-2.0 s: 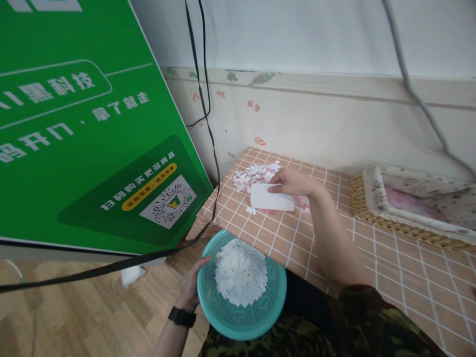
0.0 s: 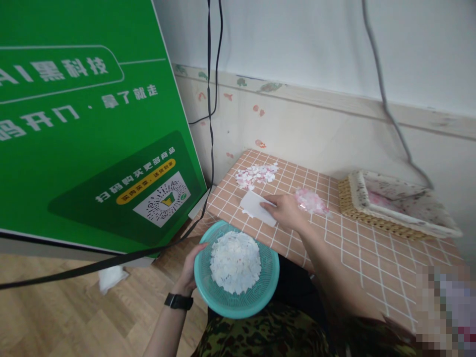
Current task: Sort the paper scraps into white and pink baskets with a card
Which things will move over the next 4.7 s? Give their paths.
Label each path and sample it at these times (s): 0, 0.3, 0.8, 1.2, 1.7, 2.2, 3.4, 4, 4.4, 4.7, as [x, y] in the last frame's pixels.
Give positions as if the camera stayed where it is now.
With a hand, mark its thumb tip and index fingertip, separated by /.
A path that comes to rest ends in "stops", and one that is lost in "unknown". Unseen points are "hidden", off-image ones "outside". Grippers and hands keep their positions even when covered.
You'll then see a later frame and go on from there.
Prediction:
teal plastic basket: [237, 270] [237, 269] [238, 269] [238, 269] [238, 270] [238, 271] [247, 280] [248, 282] [242, 284] [240, 284]
white card: [258, 207] [248, 226] [272, 185] [257, 208] [276, 186] [267, 189] [263, 214] [306, 197] [260, 184] [262, 187]
left hand: [210, 245]/[213, 245] [210, 244]/[215, 243] [210, 244]/[214, 246] [210, 244]/[214, 245] [210, 245]/[213, 247] [211, 246]/[215, 248] [221, 253]/[225, 254] [222, 257]/[225, 258] [214, 257]/[219, 259] [213, 258]/[218, 260]
right hand: [264, 203]/[265, 210] [258, 221]/[256, 228] [285, 185]/[280, 187] [269, 211]/[268, 217] [287, 191]/[284, 194] [275, 191]/[270, 192] [273, 207]/[271, 213] [315, 195]/[310, 194] [269, 186]/[266, 188] [271, 185]/[270, 189]

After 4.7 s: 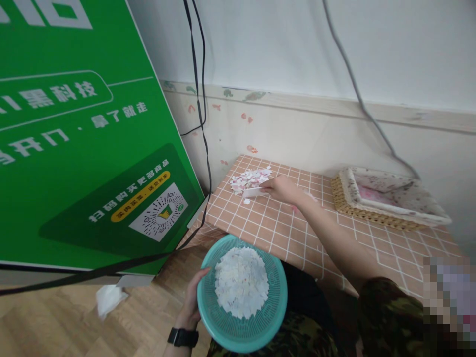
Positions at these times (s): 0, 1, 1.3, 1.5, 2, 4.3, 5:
teal plastic basket: [242, 294] [248, 297] [247, 295] [246, 296] [247, 295] [264, 319] [293, 307]
white card: [255, 192] [271, 212] [266, 211] [273, 212] [268, 218] [255, 215] [372, 199]
left hand: [212, 269]/[217, 271] [213, 276]/[218, 277] [213, 276]/[216, 276] [213, 276]/[217, 277] [214, 278]/[220, 279] [226, 297]/[230, 304] unknown
right hand: [264, 190]/[264, 193] [275, 207]/[274, 209] [271, 206]/[270, 208] [275, 207]/[272, 207] [274, 212]/[267, 209] [262, 209]/[261, 210] [395, 198]/[388, 199]

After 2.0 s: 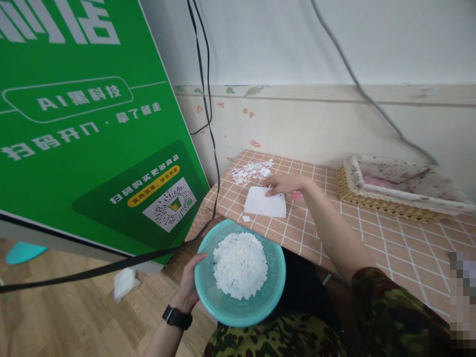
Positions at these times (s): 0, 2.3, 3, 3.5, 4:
teal plastic basket: [240, 274] [255, 297] [283, 283] [309, 269] [365, 253]
white card: [265, 202] [251, 199] [370, 179] [420, 236] hidden
cloth-lined wicker basket: [402, 188] [402, 188] [402, 188] [391, 187] hidden
left hand: [210, 255]/[215, 256] [220, 274]/[223, 280] unknown
right hand: [269, 196]/[264, 194] [258, 193]/[258, 195] [394, 175]/[388, 179] [402, 200]/[402, 191] unknown

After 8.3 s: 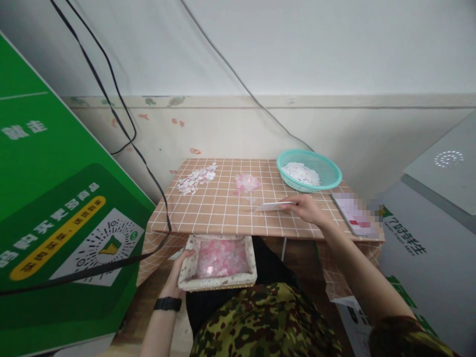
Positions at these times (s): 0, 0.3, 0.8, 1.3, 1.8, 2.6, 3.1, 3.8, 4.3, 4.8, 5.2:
white card: [272, 206] [290, 208] [265, 199] [256, 205] [247, 198] [247, 200] [236, 204] [243, 185] [243, 188] [245, 185] [246, 191]
cloth-lined wicker basket: [219, 262] [227, 263] [236, 264] [236, 267] [235, 267] [234, 267] [228, 266] [227, 264] [230, 258] stops
left hand: [199, 252]/[205, 247] [206, 251]/[212, 248] [211, 252]/[217, 247] [206, 257]/[213, 253] [205, 258]/[213, 255] [206, 259]/[213, 253] [199, 258]/[208, 254] [199, 254]/[207, 250] [205, 247]/[212, 244] stops
right hand: [283, 207]/[280, 207] [297, 205]/[295, 206] [271, 202]/[266, 200] [265, 209]/[259, 206] [255, 197]/[250, 196] [253, 196]/[250, 192] [240, 199]/[238, 193] [248, 180]/[246, 174] stops

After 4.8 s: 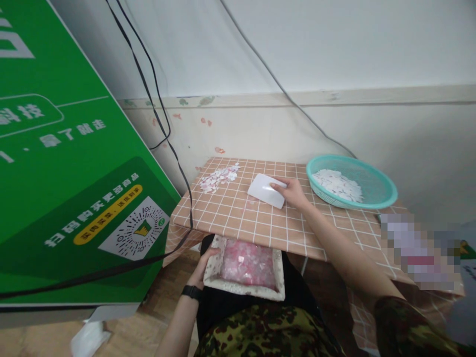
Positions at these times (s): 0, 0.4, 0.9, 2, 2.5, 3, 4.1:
white card: [267, 190] [267, 197] [267, 197] [255, 221] [249, 218] [278, 188] [277, 193]
cloth-lined wicker basket: [245, 267] [245, 267] [245, 268] [235, 265] [233, 264] [232, 262] [241, 265]
left hand: [220, 250]/[227, 248] [219, 252]/[226, 247] [219, 253]/[226, 247] [209, 252]/[217, 249] [208, 251]/[215, 248] [209, 249]/[213, 250] [213, 282]/[214, 284]
right hand: [271, 186]/[269, 179] [271, 188]/[268, 182] [272, 188]/[269, 183] [259, 212]/[253, 205] [253, 211]/[247, 205] [284, 179]/[282, 175] [282, 183]/[280, 179]

